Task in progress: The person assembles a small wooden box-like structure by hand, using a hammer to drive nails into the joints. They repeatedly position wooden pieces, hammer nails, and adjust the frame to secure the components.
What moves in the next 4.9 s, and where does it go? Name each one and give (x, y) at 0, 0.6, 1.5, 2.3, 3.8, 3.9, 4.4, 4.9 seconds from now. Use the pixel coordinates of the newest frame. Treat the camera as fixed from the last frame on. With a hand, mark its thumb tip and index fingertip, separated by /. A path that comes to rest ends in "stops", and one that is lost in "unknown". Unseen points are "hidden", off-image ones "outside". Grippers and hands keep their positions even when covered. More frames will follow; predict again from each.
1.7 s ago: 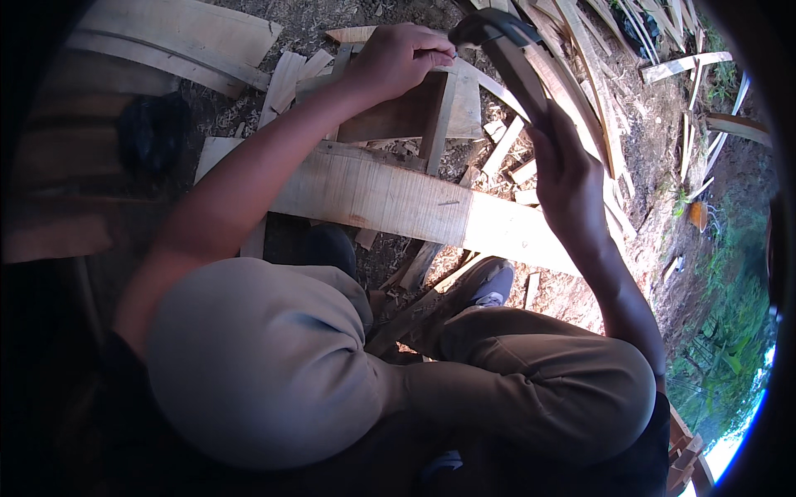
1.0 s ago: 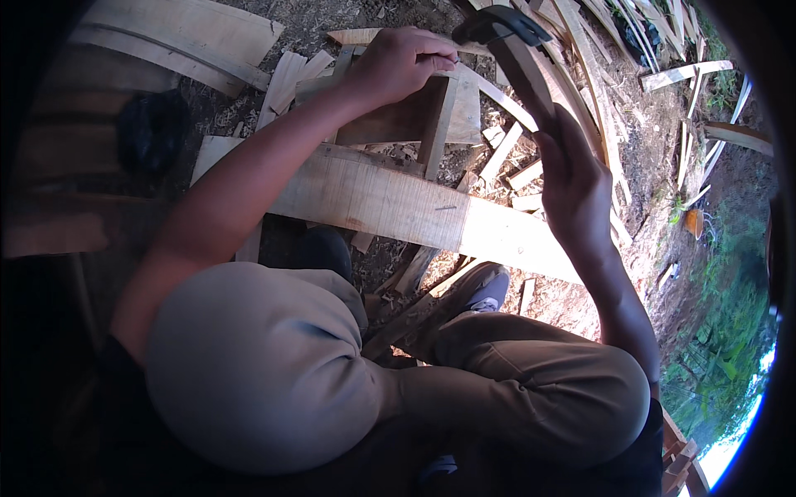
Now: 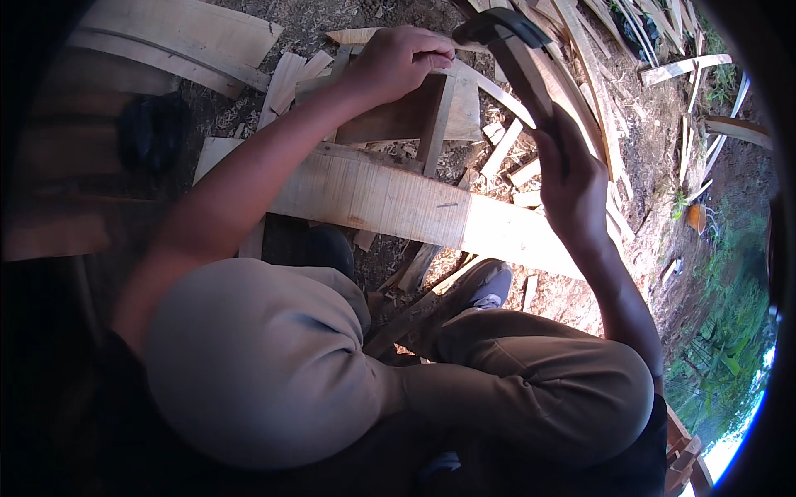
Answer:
claw hammer with wooden handle: (525, 77) (537, 142) (484, 274) stops
thin metal nail: (451, 57) (452, 44) (468, 67) (409, 228) (438, 238) stops
thin metal nail: hidden (505, 221) (505, 221) (501, 222) (458, 240) stops
left hand: (449, 61)/(446, 53) (449, 48)/(443, 45) (464, 75)/(467, 66) (418, 237)/(414, 232) (442, 233)/(436, 209) stops
right hand: (543, 135)/(554, 104) (539, 190)/(541, 169) (482, 298)/(483, 276) (494, 224)/(495, 218) (454, 235)/(462, 197) (453, 236)/(460, 198) (454, 235)/(456, 201) (454, 233)/(452, 203)

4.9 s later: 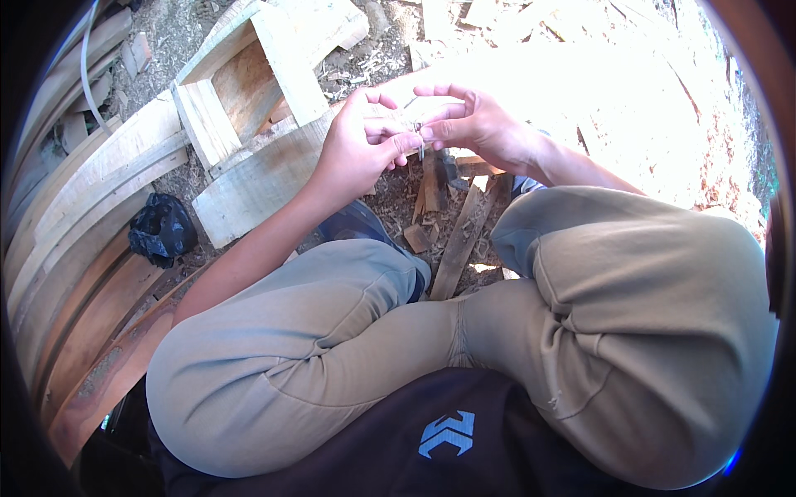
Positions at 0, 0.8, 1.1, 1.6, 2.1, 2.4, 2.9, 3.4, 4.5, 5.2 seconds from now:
thin metal nail: (409, 102) (412, 101) (404, 128) (405, 124) (403, 131) (404, 132) (405, 132) hidden (377, 152) (377, 152)
thin metal nail: (422, 140) hidden hidden hidden hidden hidden hidden hidden (443, 116) (443, 116)
left hand: (416, 135)/(395, 110) (391, 135)/(386, 131) (394, 126)/(394, 126) (396, 116)/(401, 121) (400, 127)/(403, 131) (403, 128)/(403, 130) (403, 128)/(402, 130) (387, 152)/(381, 142) (258, 36)/(253, 8) (257, 34)/(254, 6)
right hand: (430, 128)/(417, 95) (432, 97)/(418, 90) (422, 117)/(410, 107) (406, 103)/(405, 71) (406, 121)/(402, 76) (406, 120)/(399, 75) (408, 117)/(401, 74) (440, 96)/(430, 68) outside (236, 10)/(197, 8)

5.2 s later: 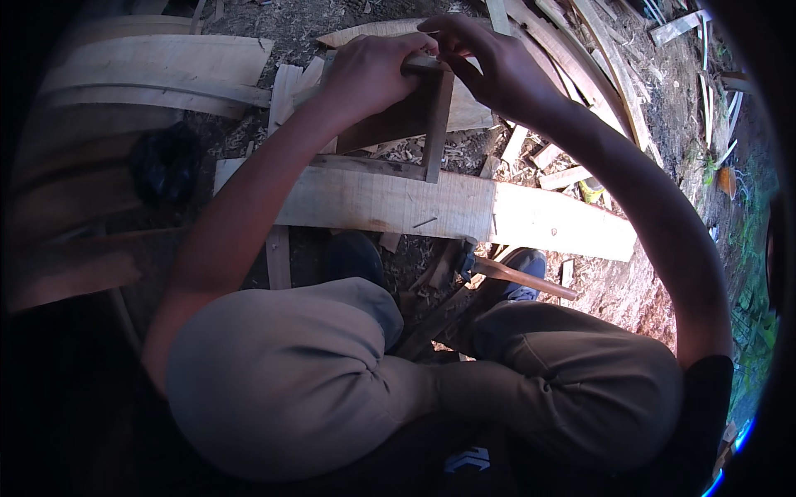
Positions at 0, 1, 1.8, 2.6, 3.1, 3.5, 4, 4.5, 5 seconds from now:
claw hammer with wooden handle: (507, 273) (507, 273) (507, 273) (508, 274) (514, 270) (568, 65) (518, 47) (503, 71) (524, 48)
left hand: (414, 75)/(428, 51) (429, 53)/(433, 35) (434, 61)/(434, 46) (433, 53)/(433, 44) (440, 56)/(436, 45) stops
right hand: (442, 55)/(424, 24) (444, 53)/(445, 9) (448, 53)/(467, 1) (515, 255)/(521, 221) (529, 293)/(539, 264) (585, 123)/(584, 102) (547, 107)/(552, 72) (540, 116)/(543, 82) (543, 108)/(547, 77)

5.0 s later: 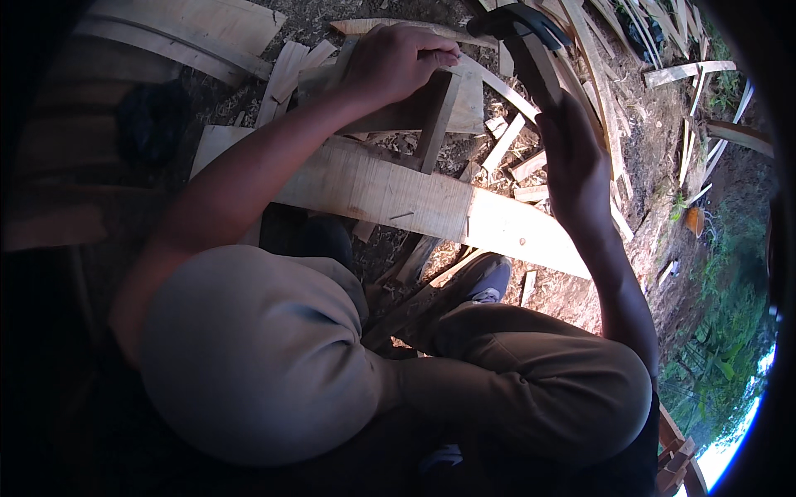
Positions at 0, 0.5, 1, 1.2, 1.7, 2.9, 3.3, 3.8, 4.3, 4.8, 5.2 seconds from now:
claw hammer with wooden handle: (537, 68) (521, 75) (516, 77) (526, 70) (552, 58) (524, 73) (548, 54) (590, 52) (526, 79) (588, 46) (557, 54)
left hand: (452, 62)/(450, 49) (453, 62)/(452, 51) (452, 62)/(449, 51) (452, 64)/(448, 53) (450, 61)/(447, 50) (406, 78)/(410, 65) (408, 74)/(412, 62) (406, 76)/(414, 59) stops
right hand: (536, 123)/(545, 97) (534, 125)/(543, 101) (537, 125)/(539, 97) (536, 123)/(543, 94) (544, 116)/(554, 86) (541, 138)/(546, 107) (554, 126)/(561, 90) (553, 116)/(562, 93) (529, 134)/(535, 112) (555, 110)/(567, 97) (531, 123)/(547, 106)

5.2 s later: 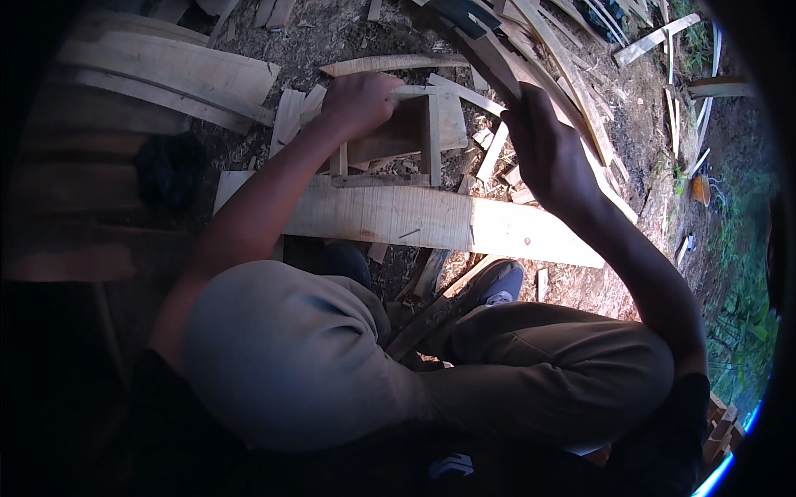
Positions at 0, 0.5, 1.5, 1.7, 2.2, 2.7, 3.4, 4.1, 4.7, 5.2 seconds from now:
claw hammer with wooden handle: (493, 60) (478, 87) (476, 109) (496, 74) (509, 95) (485, 98) (479, 99) (485, 86) (488, 66) (465, 117)
right hand: (501, 124)/(512, 106) (506, 135)/(514, 118) (499, 152)/(505, 136) (515, 132)/(520, 117) (526, 138)/(524, 134) (504, 142)/(509, 136) (498, 149)/(504, 131) (499, 141)/(503, 122) (502, 130)/(507, 111) (491, 157)/(493, 131)

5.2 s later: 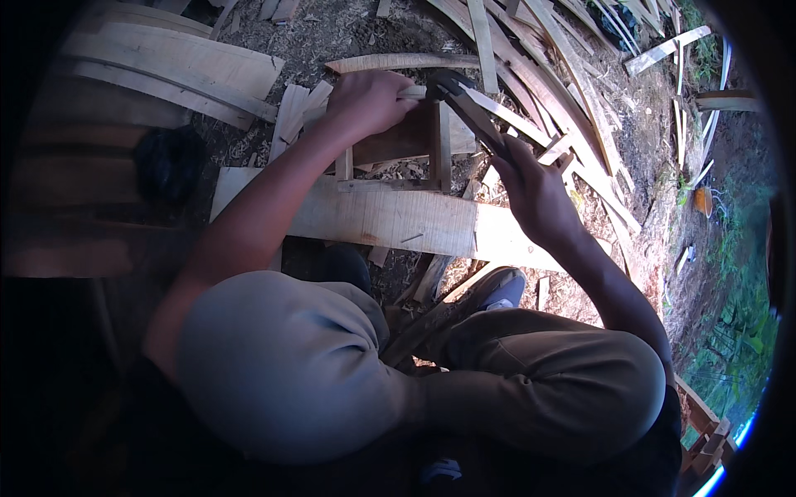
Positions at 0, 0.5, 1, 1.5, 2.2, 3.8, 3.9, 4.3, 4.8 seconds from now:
claw hammer with wooden handle: (476, 119) (494, 90) (521, 72) (491, 103) (500, 83) (493, 88) (490, 89) (490, 94) (515, 64)
right hand: (501, 162)/(504, 136) (516, 143)/(518, 121) (522, 132)/(525, 111) (512, 150)/(517, 121) (518, 141)/(522, 114) (517, 135)/(520, 118) (516, 136)/(519, 118) (508, 145)/(516, 132) (523, 130)/(530, 104)

